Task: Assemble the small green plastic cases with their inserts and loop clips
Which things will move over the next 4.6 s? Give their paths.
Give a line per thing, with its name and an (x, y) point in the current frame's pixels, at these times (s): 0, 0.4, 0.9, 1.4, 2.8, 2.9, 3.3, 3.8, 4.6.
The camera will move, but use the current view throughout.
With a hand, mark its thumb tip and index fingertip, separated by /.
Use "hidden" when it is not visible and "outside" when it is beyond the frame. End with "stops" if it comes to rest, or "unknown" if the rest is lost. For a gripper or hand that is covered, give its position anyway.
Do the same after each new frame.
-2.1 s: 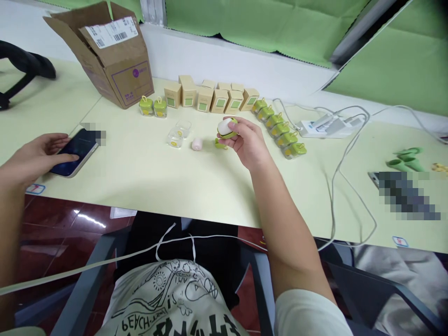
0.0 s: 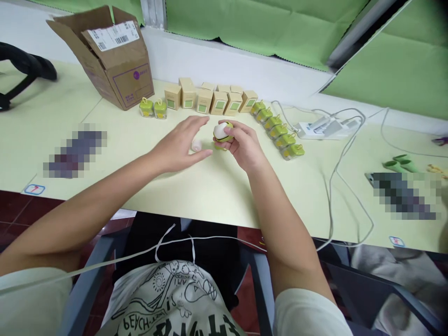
green plastic case lid: (223, 135) (218, 133) (218, 135) (217, 138) (226, 131) (227, 130) (224, 140) (209, 148) (209, 148)
white rounded insert: (221, 131) (212, 138) (210, 137) (209, 138) (198, 139) (197, 142) (194, 137) stops
left hand: (206, 152)/(210, 126) (217, 145)/(221, 130) (215, 144)/(219, 132) (213, 144)/(215, 137) (197, 144)/(204, 134) (197, 149)/(206, 139) (196, 143)/(200, 133) (193, 143)/(192, 139) (195, 144)/(191, 137)
right hand: (218, 128)/(219, 124) (209, 131)/(208, 129) (209, 130)/(207, 133) (208, 130)/(205, 135) (221, 123)/(223, 122) (220, 123)/(224, 122) (208, 134)/(221, 135) (201, 151)/(201, 146) (199, 153)/(202, 147)

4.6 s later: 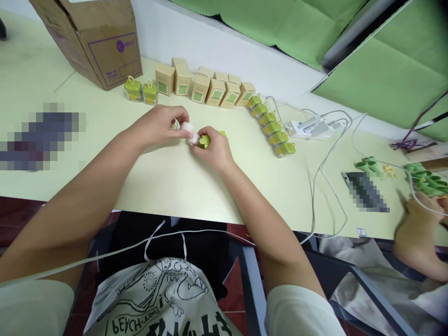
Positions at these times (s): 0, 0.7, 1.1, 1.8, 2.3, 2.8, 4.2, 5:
green plastic case lid: (204, 141) (205, 141) (205, 141) (206, 141) (206, 141) (204, 140) (203, 119) (200, 118)
left hand: (190, 136)/(185, 128) (190, 130)/(187, 131) (187, 128)/(185, 127) (185, 123)/(175, 134) (185, 125)/(178, 135) (185, 125)/(176, 135) (207, 136)/(208, 111) (201, 120)/(199, 115)
right hand: (193, 146)/(196, 140) (187, 145)/(195, 140) (189, 145)/(195, 140) (189, 143)/(195, 137) (192, 142)/(194, 138) (187, 141)/(194, 139) (211, 108)/(200, 126) (202, 124)/(203, 126)

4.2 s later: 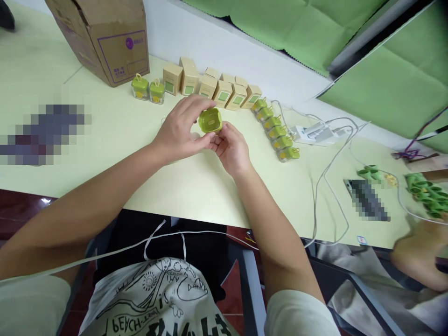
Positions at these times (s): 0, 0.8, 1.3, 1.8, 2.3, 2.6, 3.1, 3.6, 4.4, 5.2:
green plastic case lid: (210, 120) (207, 119) (208, 122) (208, 120) (211, 121) (210, 122) (208, 124) (209, 127) (209, 127) (252, 127)
left hand: (213, 137)/(216, 112) (208, 121)/(206, 115) (212, 126)/(208, 117) (211, 122)/(207, 115) (216, 123)/(209, 125) (222, 127)/(210, 128) (214, 137)/(205, 128) (208, 141)/(207, 137) (205, 133)/(204, 132) (203, 127)/(204, 131)
right hand: (219, 109)/(207, 126) (210, 125)/(209, 127) (209, 129)/(207, 133) (210, 131)/(208, 124) (215, 127)/(215, 125) (213, 128)/(214, 127) (216, 123)/(209, 125) (207, 129)/(206, 126) (210, 128)/(210, 129) (249, 119)/(254, 123)

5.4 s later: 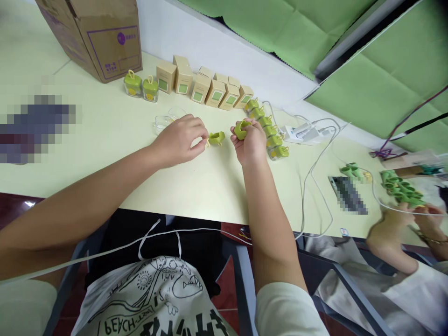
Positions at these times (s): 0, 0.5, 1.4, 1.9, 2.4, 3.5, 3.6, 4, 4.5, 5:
green plastic case lid: (242, 129) (226, 132) (207, 126) (191, 124) (195, 125) hidden hidden hidden hidden hidden
green plastic case lid: (216, 138) (216, 138) (216, 138) (216, 138) (216, 135) (205, 127) (204, 127) (205, 115) stops
yellow loop clip: (206, 144) (202, 148) (193, 156) stops
left hand: (202, 141)/(204, 144) (195, 149)/(192, 157) (187, 125)/(185, 128) (178, 109)/(175, 115) (182, 115)/(180, 120) (204, 140)/(214, 126) (203, 140)/(212, 122) (209, 127)/(204, 111) (215, 124)/(203, 125) (217, 126)/(206, 127)
right hand: (239, 126)/(245, 121) (218, 125)/(220, 119) (196, 127)/(198, 114) (187, 117)/(193, 109) (209, 143)/(212, 133) (196, 139)/(207, 109) (198, 139)/(208, 108) (210, 130)/(208, 126) (212, 130)/(203, 129) (209, 130)/(206, 125)

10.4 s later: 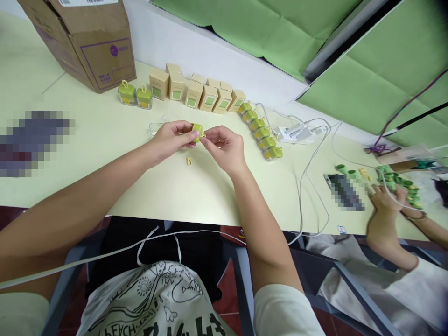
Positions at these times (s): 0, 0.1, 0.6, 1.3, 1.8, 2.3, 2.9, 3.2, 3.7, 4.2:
left hand: (209, 134)/(197, 136) (210, 134)/(198, 137) (211, 132)/(197, 137) (211, 133)/(199, 137) (210, 132)/(197, 139) (210, 137)/(199, 139) (211, 139)/(203, 140) (212, 141)/(205, 141) stops
right hand: (195, 139)/(201, 138) (195, 140)/(201, 139) (195, 141)/(202, 139) (198, 139)/(199, 138) (200, 135)/(202, 134) (198, 138)/(205, 137) (201, 137)/(202, 134) (202, 137)/(205, 132) stops

